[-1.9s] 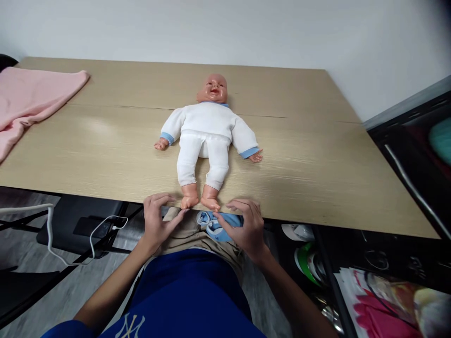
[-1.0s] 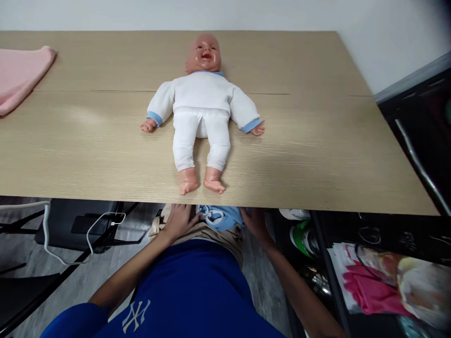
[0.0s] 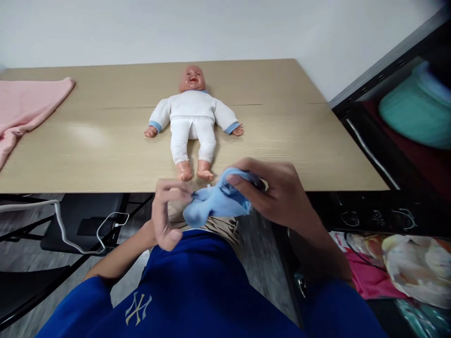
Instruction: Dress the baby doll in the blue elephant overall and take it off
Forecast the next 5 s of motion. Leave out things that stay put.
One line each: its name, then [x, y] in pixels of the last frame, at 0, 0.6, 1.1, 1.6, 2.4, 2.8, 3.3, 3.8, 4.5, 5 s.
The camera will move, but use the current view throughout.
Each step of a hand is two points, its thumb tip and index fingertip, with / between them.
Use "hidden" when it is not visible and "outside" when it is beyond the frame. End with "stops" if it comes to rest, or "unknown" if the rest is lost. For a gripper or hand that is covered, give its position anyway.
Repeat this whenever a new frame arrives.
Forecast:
blue elephant overall: [218, 200] [184, 184] [207, 208] [202, 188] [198, 180] [195, 172] stops
right hand: [222, 176]/[221, 182] [216, 193]/[214, 180] [197, 182]/[216, 168] [206, 181]/[198, 166] [204, 168]/[193, 155] [203, 171]/[193, 161] [208, 194]/[189, 182] [187, 167]/[176, 159] [191, 175]/[186, 172] [187, 173]/[177, 163]

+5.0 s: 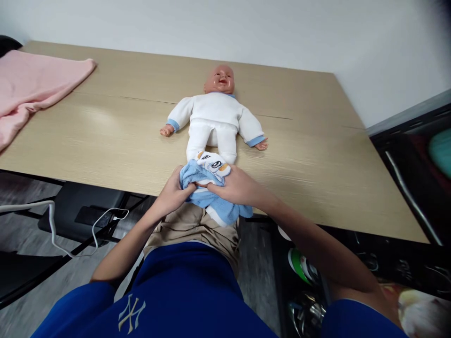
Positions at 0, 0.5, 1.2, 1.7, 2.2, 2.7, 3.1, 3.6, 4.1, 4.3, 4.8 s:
blue elephant overall: [211, 187] [210, 184] [213, 166] [214, 170] [220, 163] [227, 161] [229, 168] [233, 164] [236, 164] [238, 165] [239, 183]
left hand: [195, 184]/[195, 176] [191, 178]/[189, 167] [196, 161]/[195, 157] [190, 144]/[188, 140] [226, 149]/[223, 141] [239, 156]/[238, 150] [230, 176]/[221, 174] [231, 167]/[229, 167] [235, 163]/[240, 167] [242, 165]/[243, 168] [232, 179]/[232, 172]
right hand: [200, 182]/[191, 169] [206, 179]/[196, 160] [211, 172]/[206, 151] [230, 164]/[222, 161] [227, 168]/[225, 167] [236, 178]/[233, 179] [246, 169]/[236, 172] [256, 170]/[249, 180] unknown

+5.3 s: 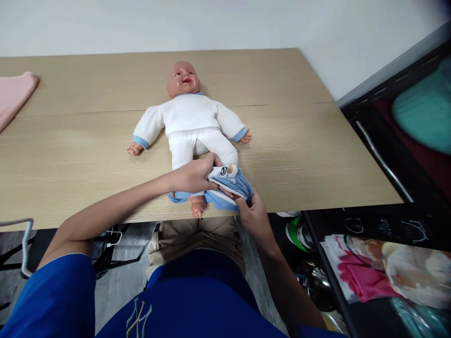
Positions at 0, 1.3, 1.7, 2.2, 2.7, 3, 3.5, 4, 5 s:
blue elephant overall: [223, 188] [213, 175] [207, 173] [203, 161] [200, 162] [197, 157] [193, 147] [194, 146] [189, 144]
left hand: [216, 187]/[219, 170] [205, 182]/[192, 170] [181, 172]/[178, 170] [176, 140]/[174, 145] [170, 147]/[167, 153] [170, 131]/[167, 140] [171, 123]/[164, 129] [164, 114]/[164, 125] [159, 115]/[163, 125]
right hand: [233, 193]/[233, 182] [228, 161]/[231, 161] [226, 152]/[225, 151] [218, 139]/[220, 140] [219, 143]/[220, 146] [217, 139]/[220, 141] [212, 122]/[216, 130] [215, 119]/[218, 126] [149, 125]/[135, 122]

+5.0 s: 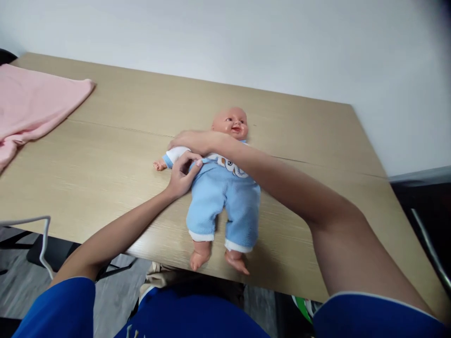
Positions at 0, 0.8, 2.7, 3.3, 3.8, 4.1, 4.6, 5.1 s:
blue elephant overall: [224, 194] [217, 196] [218, 186] [219, 187] [219, 187] [219, 187] [226, 185] [223, 190]
left hand: [202, 160]/[200, 163] [176, 163]/[178, 161] unknown
right hand: [183, 152]/[171, 147] [199, 153]/[188, 148] [218, 139]/[225, 142] [234, 157]/[243, 161] [248, 189]/[249, 185] [249, 191]/[246, 187] [261, 177]/[252, 169] [255, 184]/[245, 184]

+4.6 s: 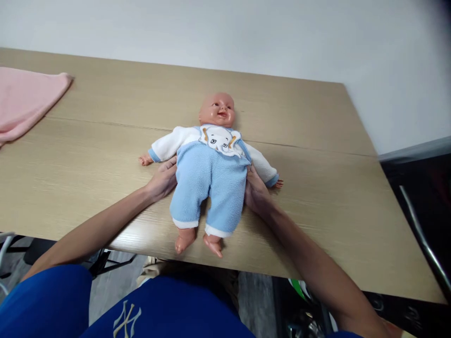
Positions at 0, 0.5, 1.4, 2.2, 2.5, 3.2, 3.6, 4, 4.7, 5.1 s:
blue elephant overall: [211, 176] [209, 180] [212, 179] [214, 182] [213, 181] [213, 186] [215, 185] [213, 185] stops
left hand: [187, 162]/[186, 157] [186, 159]/[185, 159] [189, 154]/[187, 150] [190, 160]/[182, 156] [183, 162]/[181, 157] [246, 154]/[246, 146] [262, 157]/[255, 150] [261, 147]/[249, 145] [239, 137]/[240, 133] [227, 139]/[237, 133]
right hand: [244, 164]/[237, 157] [238, 171]/[231, 173] [244, 162]/[238, 161] [249, 160]/[242, 154] [249, 164]/[246, 166] [270, 175]/[280, 162] [259, 153]/[274, 136] [262, 160]/[253, 161] [250, 136]/[246, 143] [244, 141]/[241, 137]

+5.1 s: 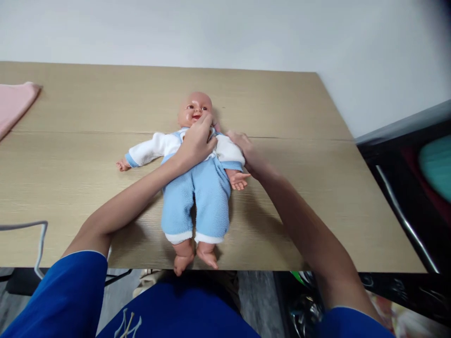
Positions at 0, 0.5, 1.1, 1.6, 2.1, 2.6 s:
left hand: [209, 138]/[217, 131] [210, 139]/[218, 134] [216, 141]/[211, 137] [166, 160]/[164, 158] [167, 159]/[162, 158] [225, 164]/[230, 145]
right hand: [224, 139]/[223, 134] [253, 158]/[255, 150] [230, 171]/[230, 168] [229, 161]/[230, 159] [234, 159]/[234, 155] [251, 164]/[257, 150]

